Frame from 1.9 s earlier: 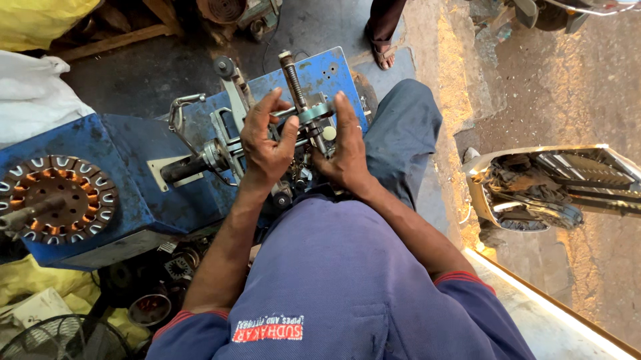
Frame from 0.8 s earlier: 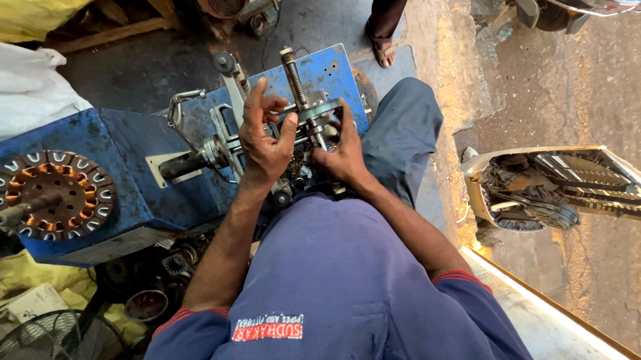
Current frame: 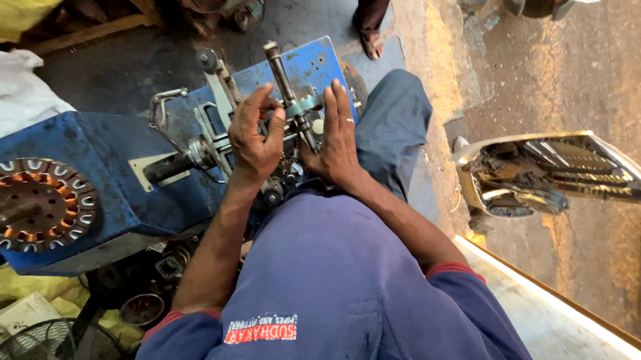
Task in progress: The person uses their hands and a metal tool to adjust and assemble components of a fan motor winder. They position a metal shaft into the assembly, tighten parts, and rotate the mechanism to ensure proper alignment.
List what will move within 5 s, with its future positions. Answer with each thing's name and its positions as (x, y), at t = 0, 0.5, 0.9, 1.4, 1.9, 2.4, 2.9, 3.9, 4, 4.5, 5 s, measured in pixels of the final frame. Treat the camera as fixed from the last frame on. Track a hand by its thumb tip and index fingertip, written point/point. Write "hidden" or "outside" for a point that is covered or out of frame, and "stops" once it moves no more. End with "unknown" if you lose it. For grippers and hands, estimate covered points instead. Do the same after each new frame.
metal shaft with green-rimmed fan stator: (299, 107) (303, 107) (290, 113) (297, 120) (305, 115) (304, 112) (308, 120) (313, 124) (314, 123) (301, 123) (310, 129)
left hand: (281, 111)/(270, 85) (288, 114)/(275, 87) (270, 121)/(258, 98) (270, 126)/(260, 101) (290, 122)/(279, 96) (292, 123)/(281, 94) (280, 128)/(275, 112) (332, 124)/(319, 85) (342, 124)/(329, 81) (308, 145)/(291, 88) (338, 128)/(332, 86)
right hand: (304, 143)/(334, 90) (304, 148)/(331, 92) (299, 151)/(311, 102) (303, 157)/(325, 101) (307, 155)/(328, 99) (310, 152)/(334, 96) (329, 125)/(330, 104) (327, 119)/(303, 125) (312, 135)/(310, 120) (298, 156)/(321, 111) (299, 158)/(305, 129)

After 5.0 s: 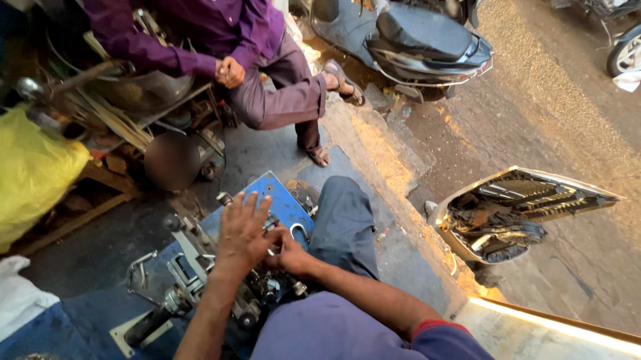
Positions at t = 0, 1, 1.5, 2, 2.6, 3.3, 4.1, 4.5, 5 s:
metal shaft with green-rimmed fan stator: (262, 234) (256, 228) (254, 227) (259, 229) (256, 232) (251, 228) (251, 231) (253, 229) (255, 226)
left hand: (282, 226)/(266, 195) (249, 244)/(235, 231) (248, 248)/(235, 231) (249, 245)/(237, 235) (246, 248)/(234, 239) (244, 244)/(232, 234) (246, 247)/(236, 235) stops
right hand: (263, 261)/(262, 233) (261, 262)/(268, 223) (268, 253)/(277, 204) (267, 253)/(277, 214) (264, 260)/(274, 211) (261, 257)/(270, 208) (270, 255)/(265, 211) (265, 256)/(271, 209) (267, 254)/(274, 202)

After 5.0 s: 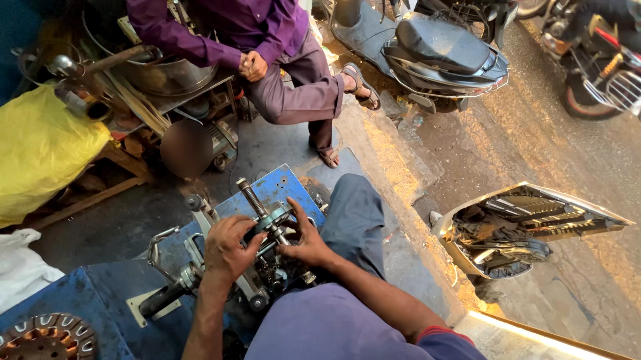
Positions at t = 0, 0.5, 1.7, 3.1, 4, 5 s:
left hand: (263, 235)/(254, 224) (263, 235)/(254, 222) (239, 237)/(174, 209) (268, 236)/(242, 208) (264, 233)/(256, 221) (266, 237)/(259, 216)
right hand: (281, 249)/(289, 199) (280, 248)/(282, 202) (311, 216)/(346, 170) (282, 243)/(287, 208) (279, 254)/(289, 209) (283, 255)/(286, 206)

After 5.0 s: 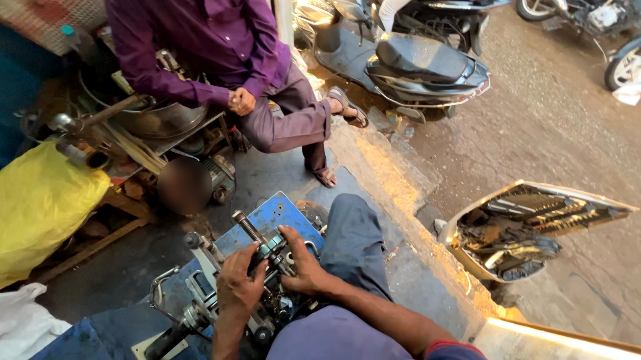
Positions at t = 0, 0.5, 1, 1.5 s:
left hand: (266, 262)/(256, 243) (267, 264)/(258, 241) (267, 261)/(262, 241) (280, 292)/(229, 262)

